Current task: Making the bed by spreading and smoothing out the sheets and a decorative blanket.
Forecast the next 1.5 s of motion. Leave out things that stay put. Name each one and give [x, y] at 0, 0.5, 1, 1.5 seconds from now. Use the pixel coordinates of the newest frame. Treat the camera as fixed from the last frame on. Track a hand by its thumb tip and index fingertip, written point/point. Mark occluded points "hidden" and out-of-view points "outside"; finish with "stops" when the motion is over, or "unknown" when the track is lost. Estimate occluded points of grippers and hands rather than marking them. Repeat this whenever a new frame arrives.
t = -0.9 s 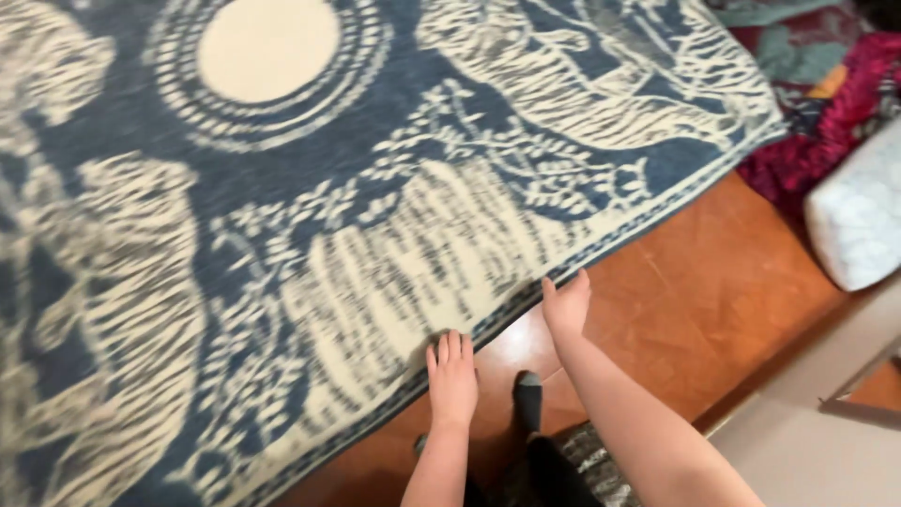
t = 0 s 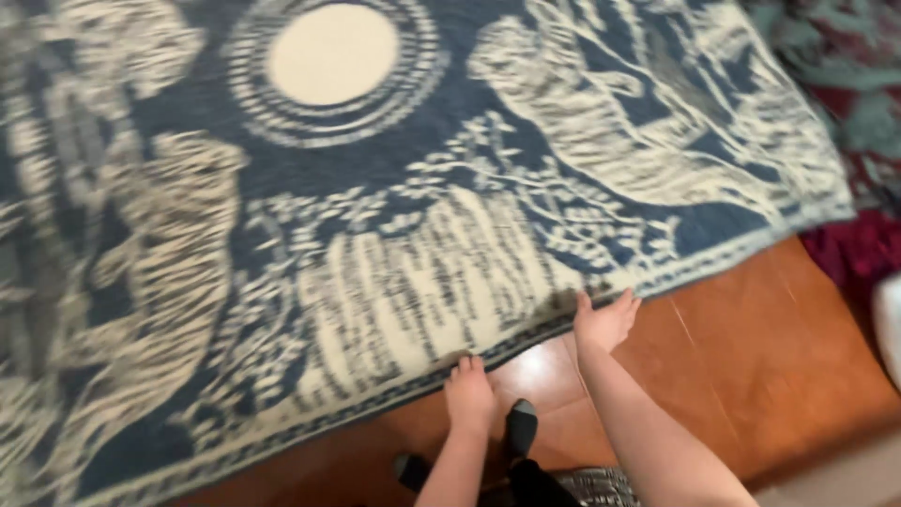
blue and cream tiger-pattern blanket: [359, 141] [385, 96] [385, 96] outside
left hand: [494, 380]/[477, 360] [305, 418]/[296, 415] outside outside
right hand: [581, 293]/[627, 290] [294, 348]/[295, 315] [21, 489]/[5, 468] outside

